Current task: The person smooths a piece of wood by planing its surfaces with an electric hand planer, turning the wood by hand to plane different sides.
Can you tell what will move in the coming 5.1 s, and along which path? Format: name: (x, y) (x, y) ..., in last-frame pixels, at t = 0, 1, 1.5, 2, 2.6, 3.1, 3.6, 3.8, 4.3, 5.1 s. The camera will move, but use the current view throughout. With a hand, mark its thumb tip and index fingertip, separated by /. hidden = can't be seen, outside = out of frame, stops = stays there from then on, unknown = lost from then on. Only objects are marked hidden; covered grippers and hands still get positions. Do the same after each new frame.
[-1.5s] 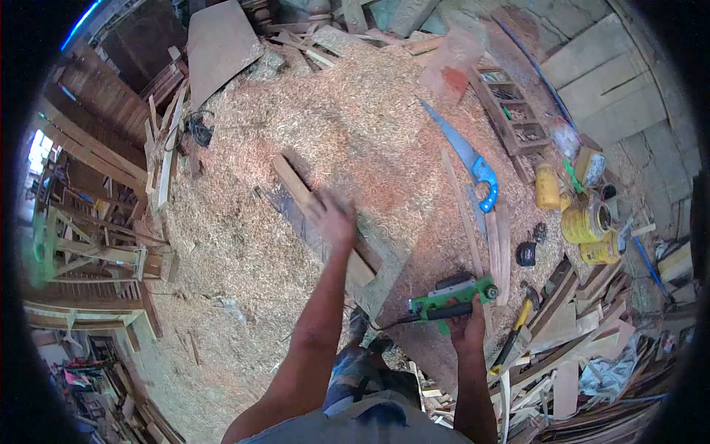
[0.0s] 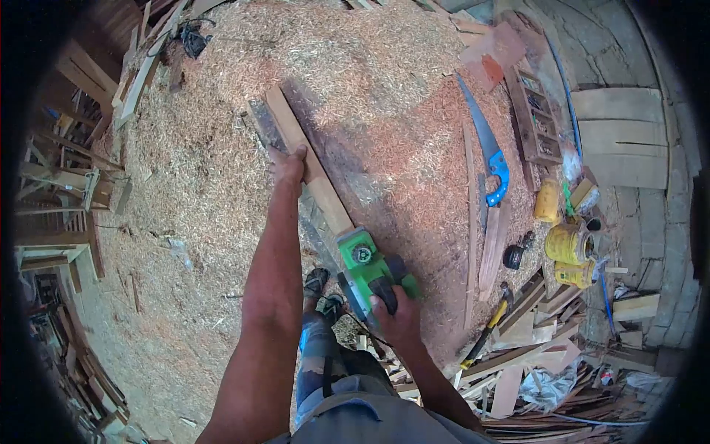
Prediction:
green electric hand planer: (373, 275) (330, 191) (275, 102) (367, 268) (328, 188) (265, 77) (367, 267) (372, 275) (331, 190) (317, 171)
short wooden board: (314, 174) (303, 154) (315, 189) (314, 172) (302, 156) (301, 159) (312, 170) (313, 175) (303, 153) (296, 144)
left hand: (304, 148)/(267, 147) (251, 151)/(279, 140) (246, 152)/(277, 141) (293, 133)/(286, 130) (273, 123)/(283, 125) (236, 136)/(271, 127) (288, 124)/(278, 121) (289, 125)/(276, 124) (284, 118)/(273, 120) (268, 116)/(276, 117)
right hand: (371, 303)/(387, 292) (322, 203)/(340, 205) (261, 83)/(281, 92) (366, 290)/(381, 284) (318, 207)/(340, 207) (249, 57)/(270, 67) (364, 295)/(381, 284) (369, 304)/(386, 298) (322, 211)/(342, 211) (307, 183)/(328, 175)

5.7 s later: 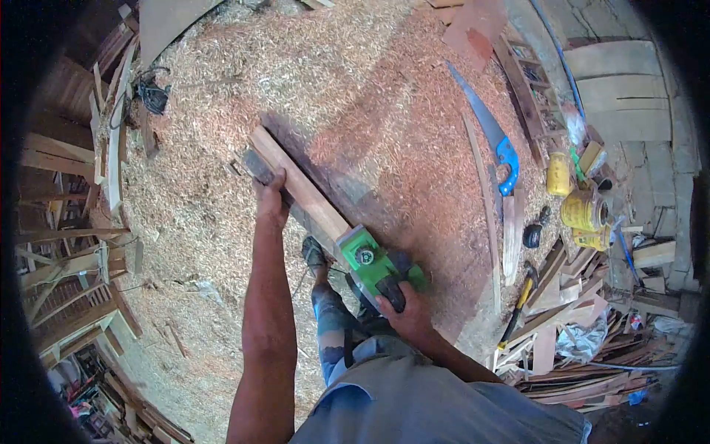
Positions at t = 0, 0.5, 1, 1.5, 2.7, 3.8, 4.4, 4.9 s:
green electric hand planer: (377, 270) (283, 173) (310, 210) (387, 287) (303, 201) (235, 131) (372, 268) (268, 158)
short wooden board: (311, 203) (298, 195) (299, 206) (319, 205) (276, 175) (291, 207) (290, 185) (261, 167)
left hand: (283, 169)/(272, 164) (235, 192)/(261, 174) (248, 175)/(267, 164) (283, 169)/(281, 162) (249, 174)/(268, 161) (232, 185)/(261, 170) (267, 134)/(258, 122) (235, 109)/(252, 119)
right hand: (376, 302)/(394, 289) (274, 184)/(296, 174) (301, 217)/(323, 197) (386, 318)/(402, 305) (301, 216)/(317, 200) (212, 119)/(238, 114) (378, 296)/(390, 287) (259, 173)/(282, 168)

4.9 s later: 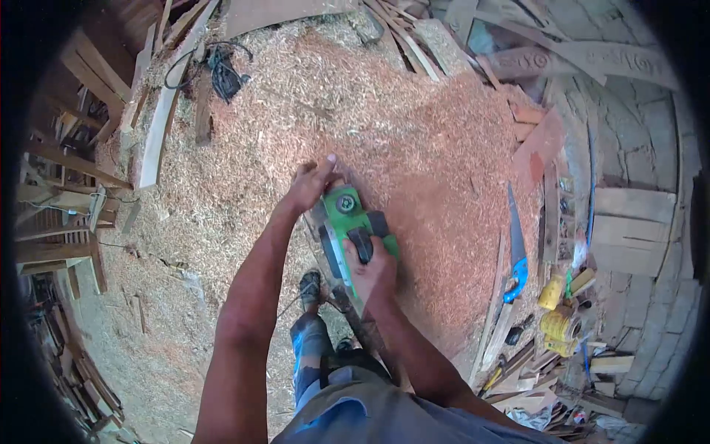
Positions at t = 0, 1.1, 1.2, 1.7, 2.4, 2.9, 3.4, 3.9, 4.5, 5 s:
green electric hand planer: (355, 233) (453, 434) (452, 437) (437, 394) (401, 339) (400, 346) (397, 338) (350, 221) (408, 365) (398, 333)
short wooden board: (353, 244) (401, 315) (399, 320) (398, 320) (378, 288) (379, 302) (379, 291) (360, 283) (376, 295) (376, 286)
left hand: (330, 160)/(334, 169) (379, 298)/(362, 281) (378, 304)/(360, 287) (385, 279)/(360, 260) (356, 235)/(339, 205) (350, 247)/(341, 211) (351, 242)/(340, 210) (301, 261)/(289, 242) (348, 228)/(334, 224) (350, 235)/(335, 223)
right hand: (345, 246)/(363, 246) (471, 428)/(464, 426) (468, 431)/(464, 429) (432, 410)/(438, 402) (396, 354)/(408, 349) (395, 362)/(408, 348) (390, 355)/(403, 351) (339, 206)/(359, 209) (402, 385)/(415, 375) (391, 352)/(405, 348)

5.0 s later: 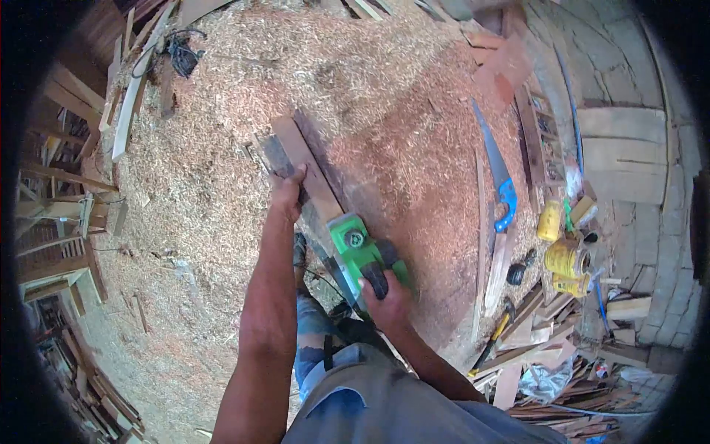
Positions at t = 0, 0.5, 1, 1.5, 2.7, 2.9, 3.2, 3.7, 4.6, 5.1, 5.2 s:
green electric hand planer: (365, 261) (281, 128) (385, 296) (381, 286) (365, 261) (396, 312) (387, 297) (348, 227) (356, 240) (381, 287) (376, 273)
short wooden board: (322, 198) (306, 203) (330, 218) (332, 208) (321, 216) (338, 223) (338, 214) (314, 180) (320, 200) (336, 207) (331, 199)
left hand: (304, 166)/(292, 161) (251, 175)/(282, 161) (305, 168)/(289, 158) (303, 168)/(287, 163) (294, 165)/(291, 162) (303, 168)/(297, 162) (303, 170)/(291, 163) (289, 166)/(291, 165) (288, 163)/(284, 164) (302, 167)/(283, 166) (301, 167)/(282, 167)
right hand: (359, 284)/(378, 280) (266, 107)/(287, 111) (384, 319)/(400, 306) (375, 312)/(390, 301) (363, 277)/(376, 262) (395, 341)/(407, 328) (384, 324)/(398, 316) (343, 247)/(360, 245) (351, 250)/(366, 236) (378, 313)/(396, 303) (373, 299)/(390, 289)

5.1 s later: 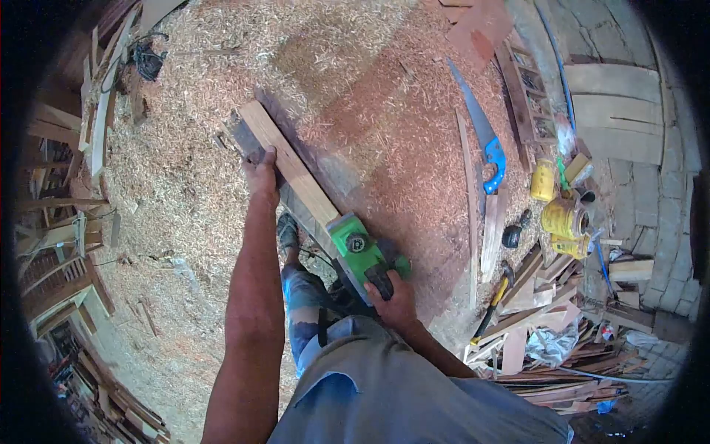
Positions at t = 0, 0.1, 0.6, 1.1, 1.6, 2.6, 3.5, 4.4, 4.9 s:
green electric hand planer: (366, 261) (358, 247) (290, 161) (241, 115) (382, 284) (267, 123) (451, 354) (379, 290) (349, 245)
short wooden board: (304, 184) (301, 180) (291, 168) (309, 195) (309, 192) (282, 176) (330, 195) (300, 189) (290, 176)
left hand: (273, 148)/(255, 150) (272, 149)/(255, 151) (230, 158)/(255, 149) (231, 162)/(254, 152) (274, 145)/(258, 148) (231, 163)/(255, 151) (327, 172)/(288, 151) (268, 143)/(252, 134) (268, 147)/(256, 137)
right hand: (365, 289)/(384, 276) (358, 274)/(375, 262) (283, 170)/(304, 168) (227, 100)/(249, 100) (387, 313)/(402, 300) (247, 129)/(271, 128) (464, 347)/(460, 345) (380, 316)/(395, 305) (347, 269)/(366, 259)

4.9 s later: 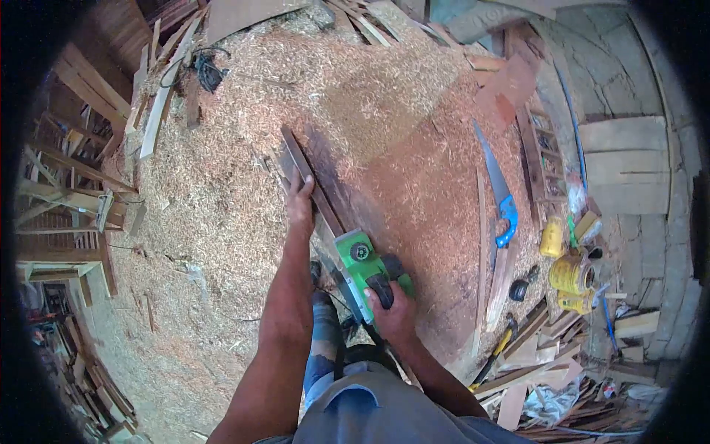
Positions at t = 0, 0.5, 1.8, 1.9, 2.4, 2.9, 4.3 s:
green electric hand planer: (369, 274) (300, 159) (307, 165) (290, 135) (362, 260) (331, 204) (282, 128)
short wooden board: (325, 208) (330, 222) (329, 219) (326, 216) (324, 207) (315, 196) (326, 214)
left hand: (311, 178)/(300, 167) (268, 187)/(301, 173) stops
right hand: (365, 294)/(383, 289) (295, 144)/(313, 148) (301, 151)/(319, 155) (281, 111)/(300, 121) (364, 278)/(375, 266) (327, 208)/(346, 204) (271, 103)/(290, 111)

